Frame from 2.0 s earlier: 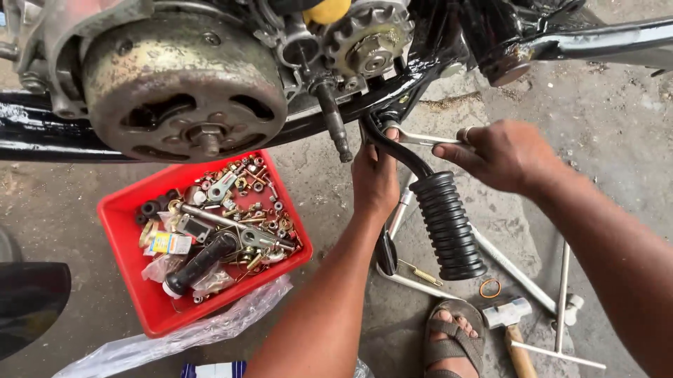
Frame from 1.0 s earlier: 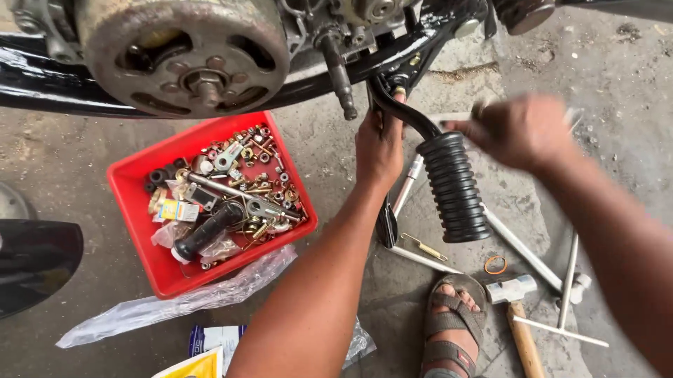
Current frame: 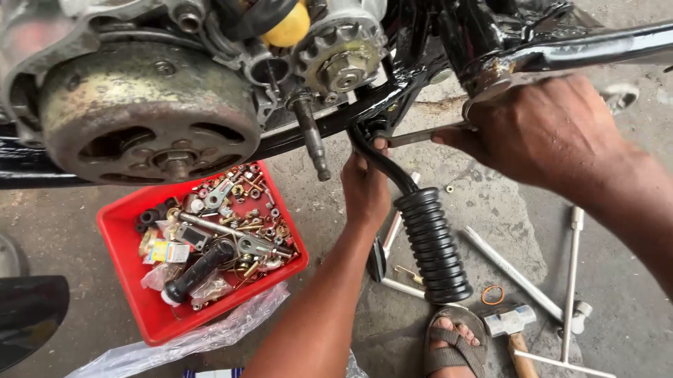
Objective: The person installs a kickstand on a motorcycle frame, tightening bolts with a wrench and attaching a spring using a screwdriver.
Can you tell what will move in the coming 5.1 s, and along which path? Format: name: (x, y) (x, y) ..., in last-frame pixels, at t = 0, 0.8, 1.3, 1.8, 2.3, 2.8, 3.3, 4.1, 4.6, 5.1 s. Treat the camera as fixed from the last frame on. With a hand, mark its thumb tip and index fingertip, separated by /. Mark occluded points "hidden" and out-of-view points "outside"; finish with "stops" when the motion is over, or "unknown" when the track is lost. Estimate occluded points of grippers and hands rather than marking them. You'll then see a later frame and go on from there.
silver ring wrench: (500, 120) (491, 111) (478, 131) (467, 149) (391, 191) (462, 145) (403, 201) (440, 169) (421, 181) (459, 142)
left hand: (382, 141)/(389, 144) (387, 140)/(392, 147) (393, 139)/(392, 143) (387, 141)/(390, 140) (385, 142)/(387, 146) (388, 137)/(391, 140) (394, 137)/(397, 143) (383, 132)/(390, 139) (398, 145)/(393, 138) (387, 137)/(394, 145)
right hand: (447, 140)/(510, 140) (442, 138)/(489, 129) (395, 193)/(393, 202) (432, 156)/(478, 167) (421, 197)/(424, 211) (439, 150)/(484, 163) (396, 219)/(388, 215) (428, 173)/(443, 188) (437, 200)/(441, 198) (444, 156)/(482, 171)

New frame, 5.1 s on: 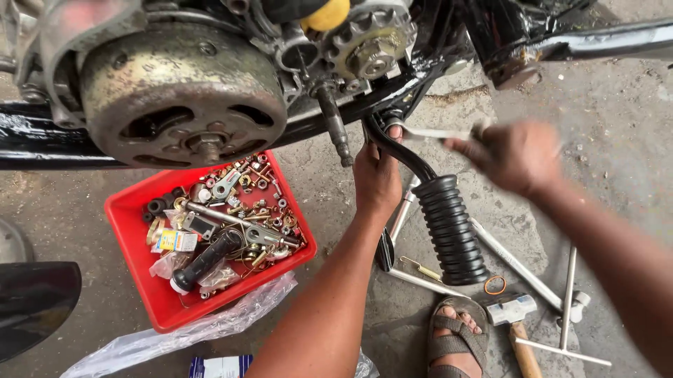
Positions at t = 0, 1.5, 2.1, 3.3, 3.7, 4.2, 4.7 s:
silver ring wrench: (468, 136) (452, 160) (411, 171) (501, 104) (417, 188) (494, 115) (474, 127)
left hand: (398, 129)/(403, 138) (399, 127)/(397, 127) (398, 125)/(405, 133) (402, 124)/(402, 135) (406, 159)/(401, 130) (381, 133)/(391, 151) (393, 126)/(395, 139)
right hand: (453, 150)/(489, 166) (452, 163)/(466, 175) (413, 162)/(431, 180) (467, 128)/(512, 117) (391, 188)/(386, 190) (467, 131)/(523, 141) (454, 136)/(488, 141)

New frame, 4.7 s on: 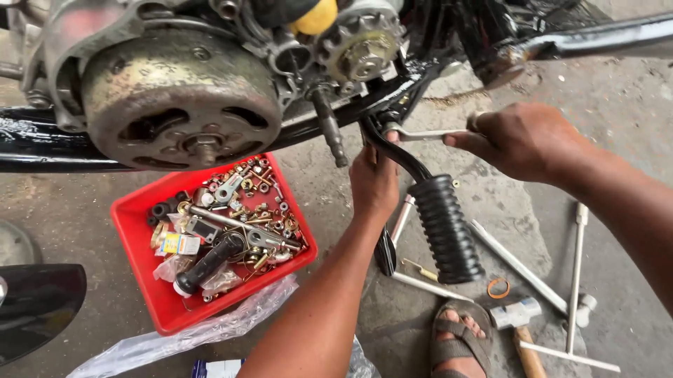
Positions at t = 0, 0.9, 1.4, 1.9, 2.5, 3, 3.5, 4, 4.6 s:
silver ring wrench: (473, 133) (428, 176) (491, 113) (419, 183) (485, 118) (463, 149) (452, 164) (489, 114) (471, 139)
left hand: (394, 134)/(397, 147) (403, 138)/(400, 145) (397, 136)/(398, 142) (400, 134)/(400, 135) (399, 133)/(398, 133) (401, 133)/(403, 135) (397, 133)/(398, 139) (395, 133)/(398, 137) (397, 131)/(405, 139)
right hand: (453, 143)/(488, 146) (433, 184)/(437, 194) (454, 132)/(507, 130) (435, 192)/(438, 183) (452, 133)/(502, 136) (443, 160)/(468, 170) (446, 168)/(460, 180) (454, 136)/(504, 130) (440, 150)/(479, 154)

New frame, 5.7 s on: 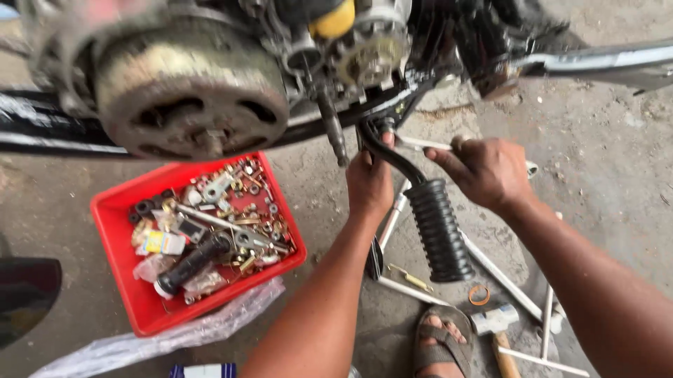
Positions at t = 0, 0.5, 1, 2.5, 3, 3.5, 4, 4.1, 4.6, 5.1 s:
silver ring wrench: (454, 150) (405, 195) (414, 181) (437, 171) (419, 177) (479, 175) (503, 230) stops
black metal kickstand: (374, 244) (377, 240) (376, 239) (380, 239) (373, 245) (369, 208) (379, 191) (372, 200) (373, 213) (368, 178)
left hand: (388, 131)/(394, 143) (398, 144)/(392, 142) (388, 137)/(393, 154) (382, 141)/(384, 160) (374, 144)/(386, 164) (380, 139)/(376, 138) (375, 140)/(374, 136) (375, 144)/(373, 141) (374, 172)/(378, 166) (369, 181)/(381, 187)
right hand: (427, 155)/(460, 167) (405, 198)/(388, 201) (418, 184)/(425, 196) (417, 174)/(437, 187) (417, 195)/(414, 201) (467, 179)/(468, 194) (442, 197)/(443, 187) (437, 191)/(438, 185) (433, 193)/(438, 191) (385, 130)/(382, 127)

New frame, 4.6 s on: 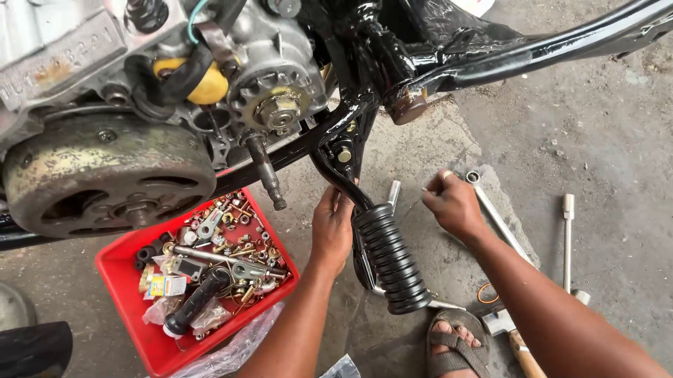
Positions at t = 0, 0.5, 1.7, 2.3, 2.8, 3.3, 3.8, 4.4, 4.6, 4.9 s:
black metal kickstand: (356, 226) (346, 192) (357, 230) (357, 228) (357, 230) (353, 235) (350, 227) (339, 204) (334, 207) (336, 208)
left hand: (349, 187)/(357, 178) (346, 195)/(362, 199) (339, 197)/(360, 199) (337, 195)/(361, 204) (338, 199)/(360, 213) (332, 199)/(350, 209) (329, 197)/(352, 196) (324, 207)/(344, 233) (323, 218)/(344, 228) (318, 208)/(343, 220)
right hand: (423, 194)/(429, 190) (353, 144)/(350, 141) (357, 153)/(348, 135) (357, 153)/(345, 141) (355, 137)/(345, 145) (353, 144)/(344, 153) (351, 143)/(339, 150) (341, 148)/(334, 150) stops

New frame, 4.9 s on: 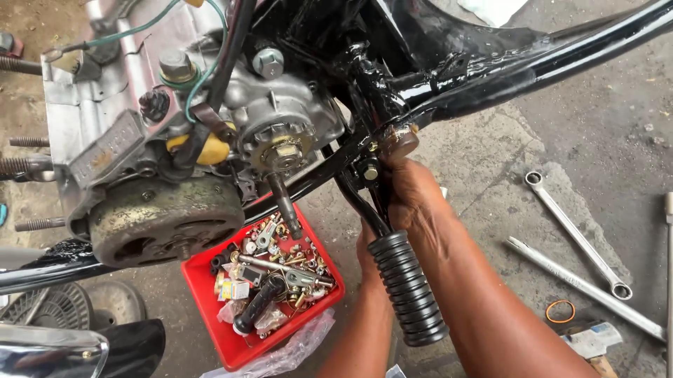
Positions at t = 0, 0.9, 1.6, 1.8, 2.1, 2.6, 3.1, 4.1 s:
black metal kickstand: (383, 210) (391, 214) (388, 194) (389, 194) (392, 191) (392, 184) (392, 184) (383, 211)
left hand: (363, 210)/(390, 222) (349, 148)/(372, 151) (346, 144)/(352, 141) (345, 144)/(350, 143) (345, 145)/(348, 144) (347, 139)/(361, 132) stops
right hand: (381, 151)/(374, 152) (388, 148)/(381, 142) (388, 213)/(387, 190) (381, 217)/(385, 196) (380, 221)/(384, 201) (389, 225)/(386, 221) (396, 217)/(385, 213) (366, 221)/(377, 230)

